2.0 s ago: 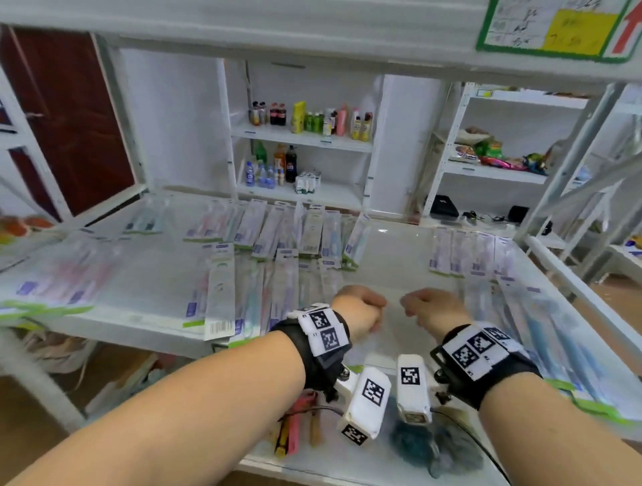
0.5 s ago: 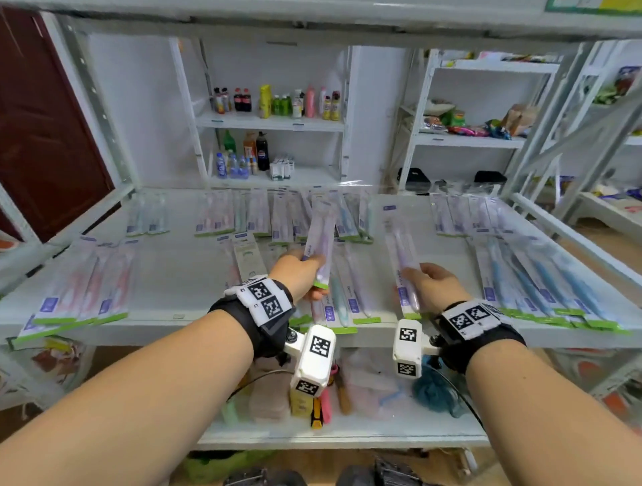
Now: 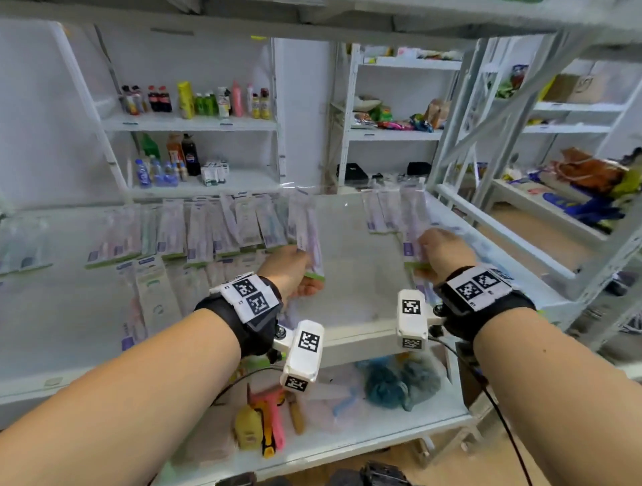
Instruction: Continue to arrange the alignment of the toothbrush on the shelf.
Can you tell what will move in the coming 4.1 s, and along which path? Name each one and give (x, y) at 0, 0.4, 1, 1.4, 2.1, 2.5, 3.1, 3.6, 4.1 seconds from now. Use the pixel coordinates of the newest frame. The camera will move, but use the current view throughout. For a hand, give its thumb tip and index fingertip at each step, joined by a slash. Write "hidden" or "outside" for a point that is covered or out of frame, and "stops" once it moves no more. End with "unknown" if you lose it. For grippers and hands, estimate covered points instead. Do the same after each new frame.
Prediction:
purple toothbrush pack: (307, 235) (368, 212) (380, 210) (374, 209) (374, 209) (374, 209) (374, 209) hidden hidden
purple toothbrush pack: (414, 228) (429, 200) (433, 192) hidden hidden hidden hidden hidden hidden
green toothbrush pack: (295, 217) (295, 217) (295, 217) (295, 217) (303, 198) (248, 184) (253, 194) (276, 205) (273, 209)
green toothbrush pack: hidden hidden hidden hidden hidden (289, 217) (316, 222) (337, 210) (328, 209)
left hand: (306, 259)/(314, 259) (369, 228)/(371, 224) (378, 222)/(379, 219) (325, 221)/(319, 217) (290, 212)/(285, 218) (244, 209)/(248, 212) (244, 218)/(245, 220) (270, 230)/(274, 233) (272, 241)/(276, 238)
right hand: (419, 240)/(416, 241) (434, 208)/(438, 209) (418, 195)/(428, 213) (383, 193)/(376, 195) (349, 219)/(343, 219) (297, 230)/(290, 230) (320, 247)/(334, 242) (345, 233)/(350, 238) (334, 227)/(336, 237)

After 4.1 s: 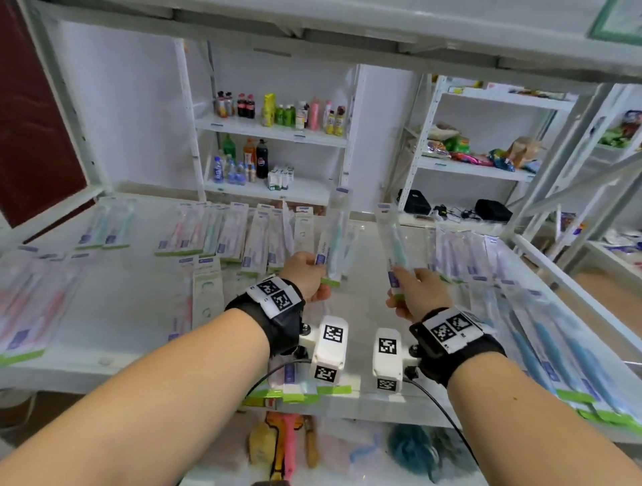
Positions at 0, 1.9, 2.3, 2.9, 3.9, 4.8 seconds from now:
green toothbrush pack: (335, 235) (35, 193) (35, 193) (35, 193) hidden hidden
green toothbrush pack: (393, 248) (47, 190) (47, 190) (47, 190) hidden hidden
pink toothbrush pack: (174, 228) (174, 228) (174, 228) (163, 214) (80, 219) (65, 223)
pink toothbrush pack: (193, 228) (193, 228) (193, 228) (193, 228) (151, 221) (155, 203)
left hand: (327, 267)/(332, 266) (143, 232)/(136, 229) unknown
right hand: (394, 266)/(394, 277) (196, 228)/(202, 227) (200, 229)/(208, 229) (177, 240)/(199, 239) (155, 223)/(170, 242) (145, 229)/(160, 232)

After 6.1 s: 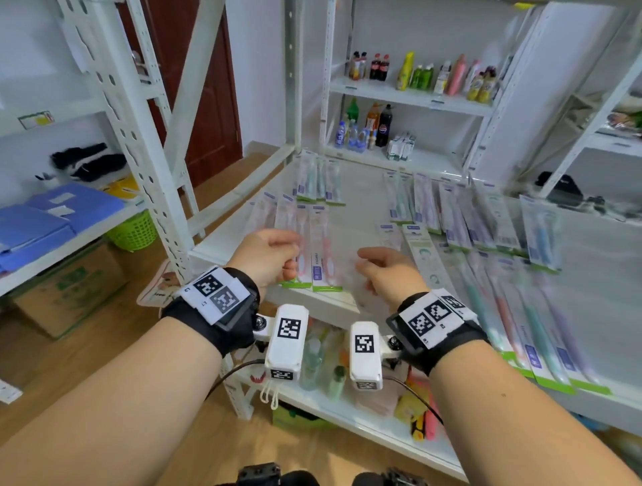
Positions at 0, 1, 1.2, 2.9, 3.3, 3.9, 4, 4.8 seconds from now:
blue toothbrush pack: (426, 259) (470, 273) (488, 262) outside outside outside outside hidden
blue toothbrush pack: (542, 233) (542, 233) (542, 233) hidden (576, 223) outside outside outside
left hand: (293, 249)/(299, 236) (362, 276)/(370, 267) (374, 283)/(382, 274) unknown
right hand: (358, 262)/(358, 251) (476, 272)/(465, 282) (503, 268)/(478, 277) outside outside outside outside outside

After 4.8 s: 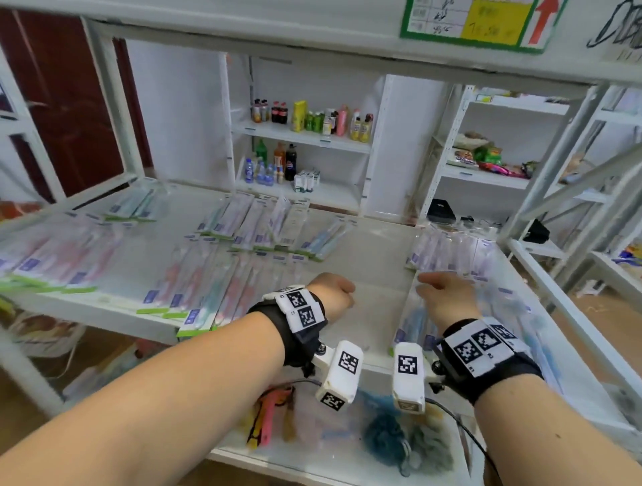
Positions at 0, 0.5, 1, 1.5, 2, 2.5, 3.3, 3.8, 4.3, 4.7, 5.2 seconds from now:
purple toothbrush pack: (278, 218) (278, 218) (278, 218) (291, 215) (335, 179) (363, 211) (462, 251) (463, 246) hidden hidden hidden
purple toothbrush pack: (248, 223) (248, 223) (248, 223) (248, 223) (246, 218) (255, 210) (409, 235) (434, 237) (425, 237) hidden hidden
blue toothbrush pack: (321, 238) (321, 238) (321, 238) (321, 238) (321, 238) (321, 238) (321, 238) (321, 238) (321, 238) (333, 231) (347, 242)
green toothbrush pack: hidden hidden hidden hidden (331, 241) (331, 241) (331, 241) (331, 241) (337, 236) (341, 233) (354, 252)
left hand: (350, 297)/(351, 284) (234, 244)/(243, 238) (177, 229)/(183, 222) (201, 229)/(206, 221) (249, 236)/(236, 237) (248, 219)/(248, 217) (394, 242)/(397, 241) (419, 251)/(425, 250) (364, 241)/(366, 239) (324, 245)/(316, 241) (339, 262)/(346, 255)
right hand: (421, 285)/(417, 273) (301, 245)/(303, 249) (260, 225)/(288, 230) (287, 227)/(292, 234) (310, 231)/(313, 222) (360, 221)/(344, 242) (465, 262)/(465, 259) (457, 249)/(461, 262) (441, 246)/(431, 242) (391, 251)/(385, 249) (375, 258)/(368, 256)

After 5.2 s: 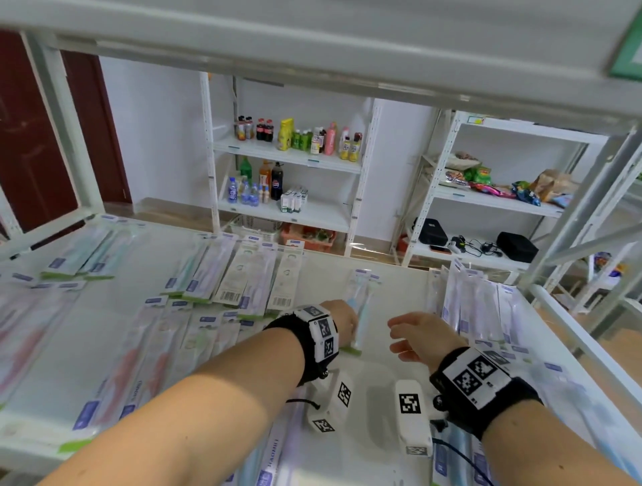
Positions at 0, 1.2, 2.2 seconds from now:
blue toothbrush pack: (354, 301) (334, 302) (334, 302)
purple toothbrush pack: (290, 420) (290, 420) (297, 401)
left hand: (347, 332)/(354, 318) (260, 336)/(265, 331) (175, 338)/(181, 332)
right hand: (394, 330)/(386, 326) (293, 367)/(303, 355) (282, 414)/(316, 412)

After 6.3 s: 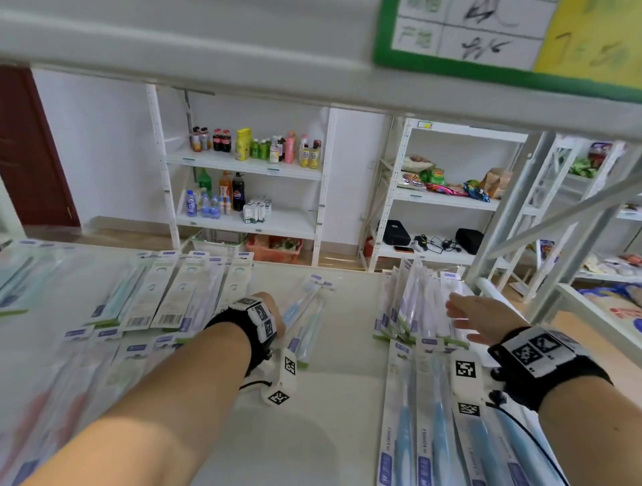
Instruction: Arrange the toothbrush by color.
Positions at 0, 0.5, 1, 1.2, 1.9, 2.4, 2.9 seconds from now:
blue toothbrush pack: hidden (285, 305) (80, 310) (25, 339) outside (1, 355) (1, 356)
toothbrush pack with white barcode back: (234, 285) (234, 285) (234, 285) (234, 285) (234, 285) (231, 285) (253, 283)
right hand: (449, 297)/(445, 311) (325, 306)/(323, 319) (212, 349)/(212, 360) (180, 366)/(181, 378) (212, 320)/(232, 307) (194, 333)/(228, 319) (251, 312)/(250, 307)

